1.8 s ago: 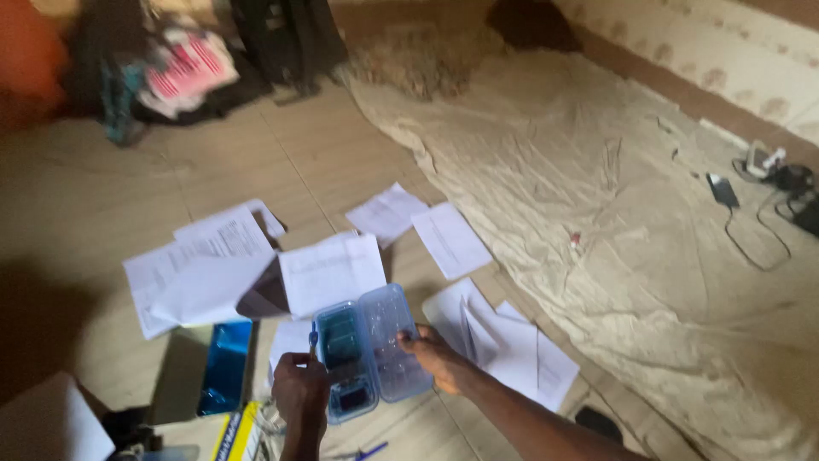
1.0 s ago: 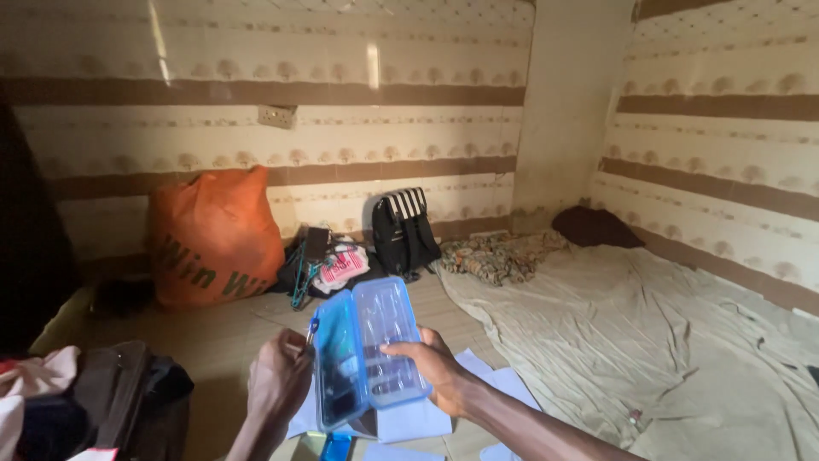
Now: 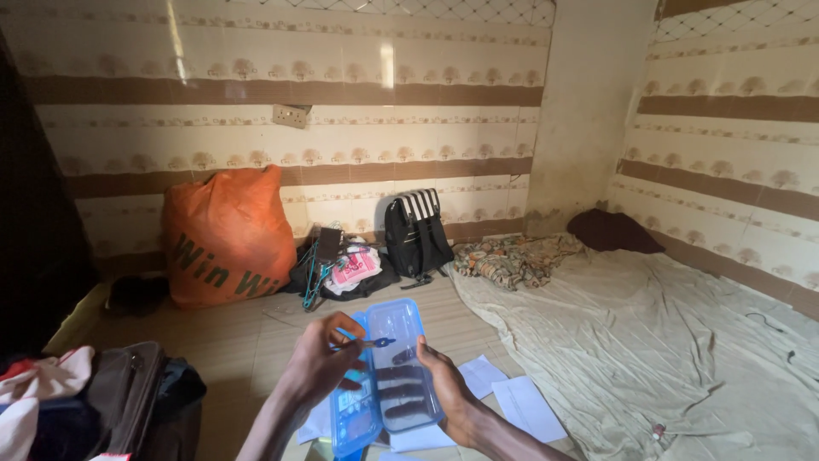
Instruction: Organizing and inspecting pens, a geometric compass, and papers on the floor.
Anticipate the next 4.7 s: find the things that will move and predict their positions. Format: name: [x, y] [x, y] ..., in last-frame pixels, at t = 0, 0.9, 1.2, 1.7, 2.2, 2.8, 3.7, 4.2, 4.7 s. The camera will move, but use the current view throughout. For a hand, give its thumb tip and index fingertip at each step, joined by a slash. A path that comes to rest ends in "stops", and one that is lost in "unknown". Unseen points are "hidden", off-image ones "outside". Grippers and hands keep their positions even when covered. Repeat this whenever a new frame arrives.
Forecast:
blue-headed metal compass with screw clamp: [367, 343] [384, 382] [386, 388] [384, 399] [388, 402] [375, 379] [371, 358] [368, 348] [364, 324]
left hand: [360, 346]/[362, 338] [391, 365]/[379, 351] [384, 360]/[378, 349] [368, 363]/[374, 351] [374, 387]/[377, 371] [366, 356]/[358, 352] [369, 331]/[361, 332] [361, 320]/[356, 319] [354, 299]/[347, 294]
right hand: [421, 336]/[394, 353] [414, 349]/[404, 361] [418, 347]/[397, 372] [420, 349]/[392, 367] [419, 354]/[399, 365] [420, 351]/[394, 377] [420, 346]/[392, 370] [418, 357]/[393, 382] [421, 349]/[393, 373]

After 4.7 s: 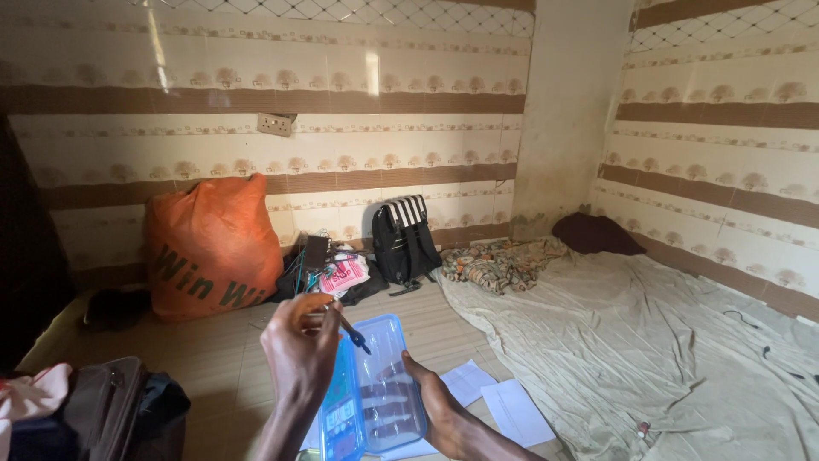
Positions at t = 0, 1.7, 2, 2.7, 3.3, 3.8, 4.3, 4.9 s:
blue-headed metal compass with screw clamp: [348, 329] [337, 346] [338, 348] [359, 382] [366, 370] [370, 376] [373, 369] [381, 359]
left hand: [338, 305]/[330, 299] [327, 320]/[323, 320] [328, 324]/[324, 328] [356, 361]/[360, 346] [350, 356]/[355, 333] [365, 361]/[365, 340] [366, 359]/[370, 350] [363, 370]/[375, 341]

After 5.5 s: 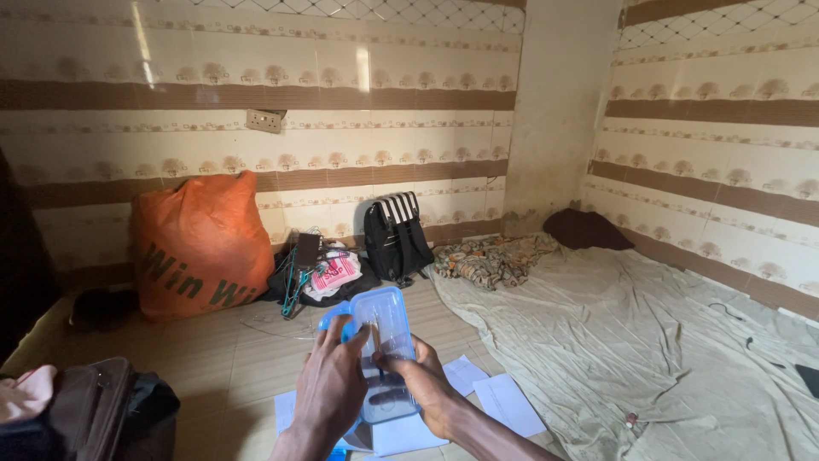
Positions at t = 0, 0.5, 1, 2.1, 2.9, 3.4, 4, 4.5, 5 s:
translucent blue plastic geometry case: [370, 359] [367, 349] [369, 346] [340, 383] [340, 364] [332, 385] [332, 365] [316, 367] [301, 396]
blue-headed metal compass with screw clamp: [377, 346] [377, 336] [375, 332] [355, 365] [353, 350] [342, 370] [342, 349] [328, 348] [307, 378]
left hand: [352, 362]/[369, 325] [346, 358]/[367, 313] [357, 346]/[355, 311] [312, 333]/[311, 314] [307, 348]/[310, 340] [305, 348]/[309, 335] [303, 349]/[308, 338] [286, 364]/[291, 352] [257, 410]/[258, 403]
right hand: [379, 357]/[375, 350] [382, 351]/[375, 343] [378, 350]/[372, 340] [391, 337]/[350, 370] [389, 328]/[343, 357] [380, 342]/[339, 373] [338, 360]/[333, 357] [323, 366]/[319, 359] [305, 401]/[305, 389]

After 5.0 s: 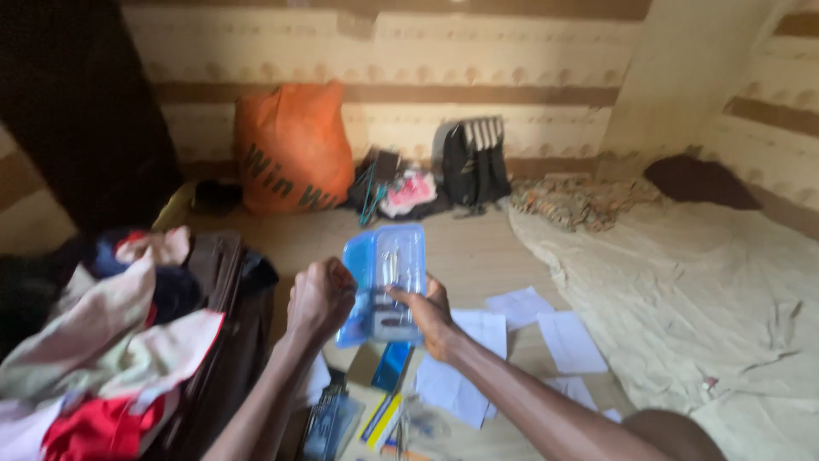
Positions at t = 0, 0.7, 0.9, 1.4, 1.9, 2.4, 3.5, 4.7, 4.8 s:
translucent blue plastic geometry case: [384, 286] [377, 323] [383, 335] [412, 360] [410, 356] [425, 340] [470, 239] [462, 267] [461, 268]
blue-headed metal compass with screw clamp: [390, 271] [384, 308] [389, 321] [421, 349] [419, 344] [433, 327] [482, 226] [462, 248] [456, 251]
blue-headed metal divider: hidden outside outside outside [337, 460] hidden [425, 193] [471, 250] [468, 253]
left hand: [347, 289]/[347, 284] [309, 361]/[306, 359] [316, 411]/[315, 402] outside outside outside/[352, 449] [413, 197]/[411, 229] [459, 275]/[442, 275] [456, 280]/[439, 270]
right hand: [387, 290]/[387, 280] [381, 331]/[385, 318] [387, 340]/[390, 329] [418, 365]/[422, 358] [417, 359]/[420, 354] [432, 345]/[434, 336] [475, 246]/[472, 241] [477, 258]/[463, 255] [477, 263]/[463, 259]

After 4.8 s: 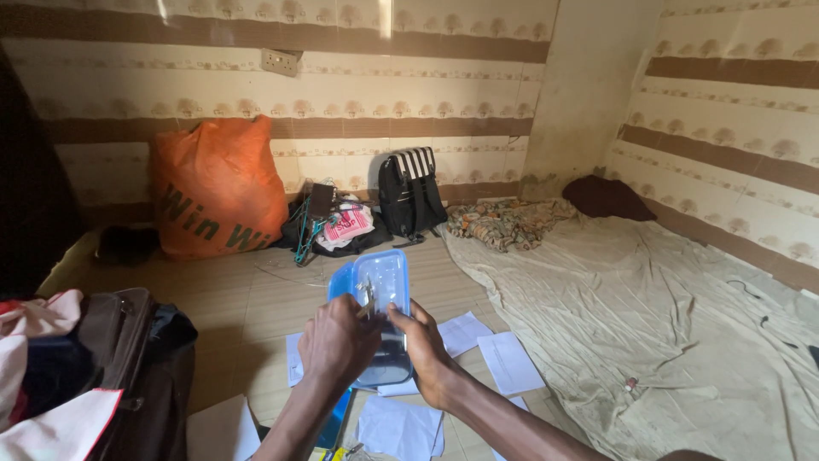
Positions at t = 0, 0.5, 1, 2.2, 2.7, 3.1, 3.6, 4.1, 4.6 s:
translucent blue plastic geometry case: [374, 316] [385, 335] [401, 406] [396, 456] stops
blue-headed metal compass with screw clamp: [371, 297] [367, 304] [373, 358] [377, 360] [340, 295] [335, 294] [249, 329] [34, 438] outside
blue-headed metal divider: [362, 311] [361, 306] hidden [371, 354] [325, 302] [300, 304] [211, 345] outside outside
left hand: [372, 328]/[355, 318] [352, 307]/[363, 326] [376, 370]/[383, 373] [378, 366]/[384, 365] [345, 313]/[319, 268] [316, 316]/[309, 306] [178, 368]/[155, 361] outside outside
right hand: [392, 307]/[380, 303] [401, 323]/[393, 329] [422, 397]/[412, 401] [399, 385]/[401, 400] [343, 287]/[326, 303] [326, 283]/[308, 296] [237, 323]/[220, 336] [7, 455]/outside outside

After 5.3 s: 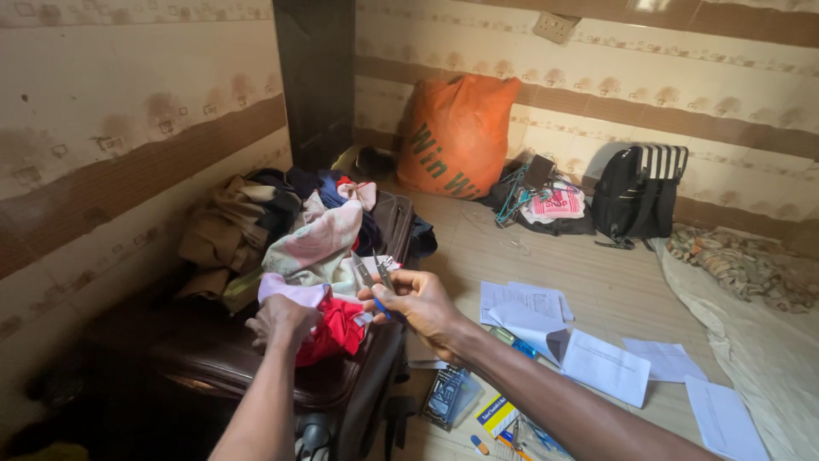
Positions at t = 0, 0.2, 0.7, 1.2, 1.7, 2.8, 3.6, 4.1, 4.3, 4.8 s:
blue-headed metal compass with screw clamp: [385, 280] [398, 273] [456, 238] [608, 208] [710, 219] hidden [691, 181] [712, 199] hidden hidden
blue-headed metal divider: [369, 282] [381, 273] [441, 233] [557, 219] [692, 203] [756, 225] [761, 210] [814, 222] [775, 232] [789, 228]
red and pale pink garment: [316, 318] [322, 312] [366, 218] [623, 193] [720, 195] [728, 227] [798, 201] [735, 193] outside [767, 179]
left hand: [325, 310]/[270, 296] [315, 296]/[285, 296] [335, 208]/[316, 211] [558, 199]/[535, 185] [626, 182]/[618, 180] [693, 221]/[676, 216] [679, 253]/[719, 176] [632, 206]/[623, 177] [667, 232]/[703, 183] [632, 224]/[668, 186]
right hand: [375, 287]/[366, 286] [388, 281]/[380, 276] [447, 245]/[438, 239] [587, 226]/[585, 209] [684, 228]/[680, 214] [722, 232]/[707, 222] [715, 241]/[705, 216] [743, 219]/[730, 212] [709, 235]/[702, 222] [716, 228]/[705, 216]

